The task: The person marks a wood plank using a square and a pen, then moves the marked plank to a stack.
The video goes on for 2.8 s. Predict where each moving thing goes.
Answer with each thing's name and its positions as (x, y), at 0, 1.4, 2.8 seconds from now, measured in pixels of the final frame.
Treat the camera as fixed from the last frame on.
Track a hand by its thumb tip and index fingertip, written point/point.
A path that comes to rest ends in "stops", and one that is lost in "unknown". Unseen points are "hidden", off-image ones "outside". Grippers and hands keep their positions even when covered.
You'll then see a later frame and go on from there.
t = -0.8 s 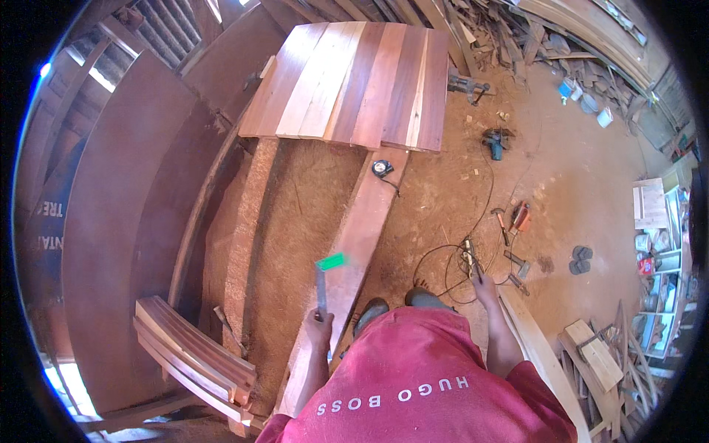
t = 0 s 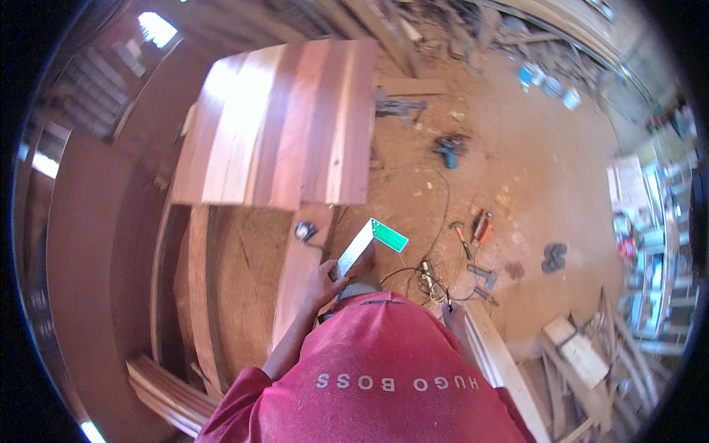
try square with green handle: (362, 239) (379, 208) (269, 362)
dark pen: (449, 300) (409, 140) hidden
left hand: (346, 278)/(339, 266) (395, 240)/(381, 247) (441, 342)/(445, 335)
right hand: (445, 305)/(447, 311) (405, 153)/(403, 155) (261, 343)/(264, 340)

